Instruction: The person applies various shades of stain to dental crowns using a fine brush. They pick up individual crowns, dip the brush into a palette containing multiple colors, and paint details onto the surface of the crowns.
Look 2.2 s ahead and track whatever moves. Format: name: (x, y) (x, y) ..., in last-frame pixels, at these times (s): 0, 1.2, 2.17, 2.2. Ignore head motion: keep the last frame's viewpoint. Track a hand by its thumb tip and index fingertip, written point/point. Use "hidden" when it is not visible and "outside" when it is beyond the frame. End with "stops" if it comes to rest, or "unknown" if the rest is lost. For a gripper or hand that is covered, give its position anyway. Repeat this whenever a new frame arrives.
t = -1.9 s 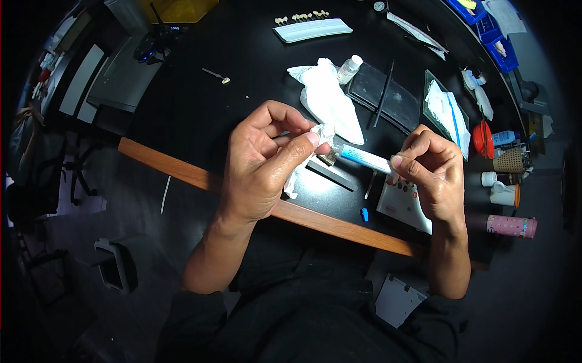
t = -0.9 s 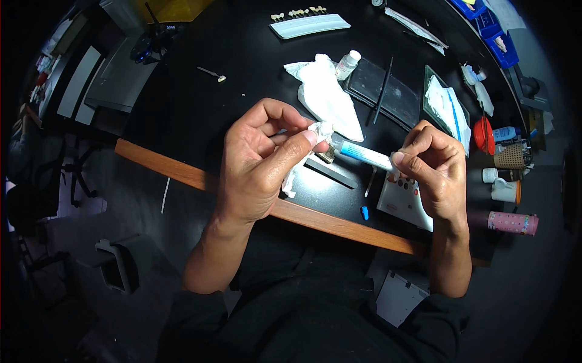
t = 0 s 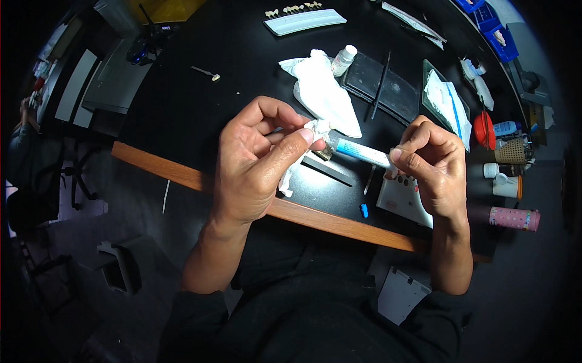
blue and white paste syringe: (366, 154) (479, 210) (479, 218) (479, 218)
small twisted white tissue: (295, 162) (267, 151) (255, 140) (254, 139)
small ivory dental crown: (322, 130) (270, 109) (254, 93) (254, 93)
black tweezers with curved white tips: (325, 170) (325, 170) (308, 161) (308, 159)
left hand: (303, 133)/(301, 121) (257, 126)/(252, 113) (234, 119)/(228, 109) (235, 119)/(228, 109)
right hand: (394, 154)/(402, 158) (481, 216)/(484, 217) (331, 188)/(341, 187) (331, 188)/(339, 185)

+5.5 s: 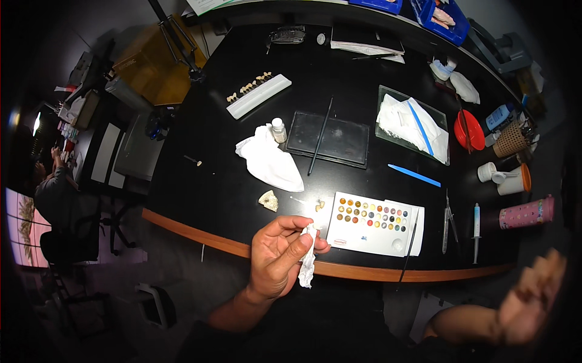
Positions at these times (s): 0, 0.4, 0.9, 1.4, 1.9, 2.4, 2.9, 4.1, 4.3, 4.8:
black tweezers with curved white tips: hidden (376, 255) (355, 263) (355, 262) (355, 263) (359, 263) (352, 263) stops
left hand: (304, 238)/(306, 222) (302, 243)/(304, 226) (300, 245)/(301, 231) (300, 244)/(301, 228) (299, 243)/(301, 229) (303, 248)/(304, 234) (303, 249)/(304, 235) unknown

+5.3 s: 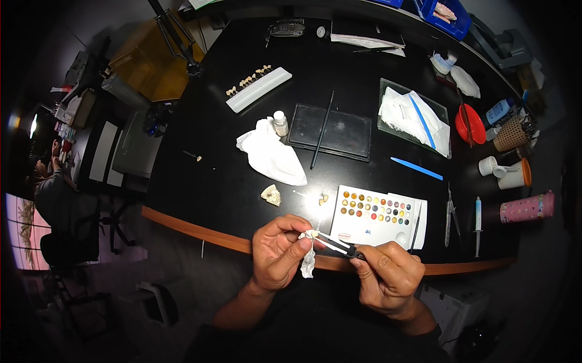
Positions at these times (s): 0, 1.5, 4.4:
small ivory dental crown: (312, 233) hidden (282, 193)
black tweezers with curved white tips: (355, 252) (322, 200) (306, 205)
left hand: (305, 241)/(305, 228) (279, 209)/(263, 185) (283, 206)/(272, 191)
right hand: (352, 257)/(357, 246) (329, 209)/(329, 207) (318, 209)/(317, 205)

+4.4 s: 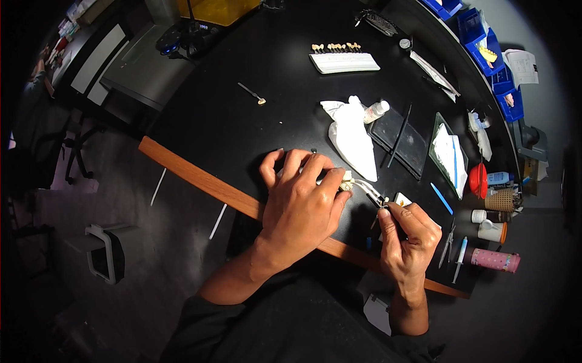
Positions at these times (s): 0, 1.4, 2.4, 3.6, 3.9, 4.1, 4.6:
small ivory dental crown: (350, 181) (350, 179) hidden (443, 169) (462, 160) (461, 163) (456, 158)
black tweezers with curved white tips: (383, 203) (383, 201) (342, 238) (338, 232) stops
honeycomb firing stand with peg: (346, 183) (346, 183) (343, 179) (434, 188) (455, 176) (454, 177) (449, 171)
fine black stain brush: hidden hidden (432, 265) (432, 265) (432, 265) (438, 267) (474, 265)
left hand: (343, 194)/(341, 175) (343, 195)/(341, 175) (351, 193)/(337, 171) (434, 202)/(431, 178) (457, 192)/(451, 165) (454, 190)/(452, 169) (450, 184)/(447, 163)
right hand: (385, 209)/(387, 205) (387, 209)/(388, 204) (347, 253)/(356, 242) (423, 252)/(428, 247) (429, 257)/(431, 250) (423, 258)/(422, 253) (444, 248)/(446, 245)

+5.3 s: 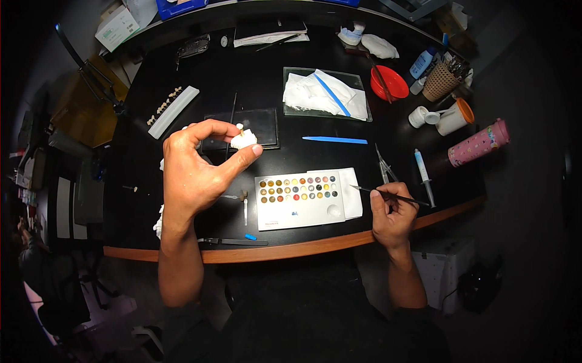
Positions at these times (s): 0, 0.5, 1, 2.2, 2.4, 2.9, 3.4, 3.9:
small ivory dental crown: (239, 126) (239, 128) (238, 131) (242, 131) (242, 131) (245, 132) (251, 131) (260, 126)
honeycomb firing stand with peg: (244, 141) (243, 142) (241, 144) (244, 145) (244, 145) (246, 145) (251, 145) (259, 142)
fine black stain brush: (390, 195) (389, 214) (381, 217) (376, 217) (378, 217) (376, 218) (385, 208) (324, 170)
right hand: (372, 190)/(377, 192) (381, 203)/(372, 207) (360, 214)/(359, 215) (356, 213)/(355, 213) (358, 213)/(356, 212) (355, 211)/(354, 211) (371, 201)/(365, 194) (319, 156)/(322, 144)

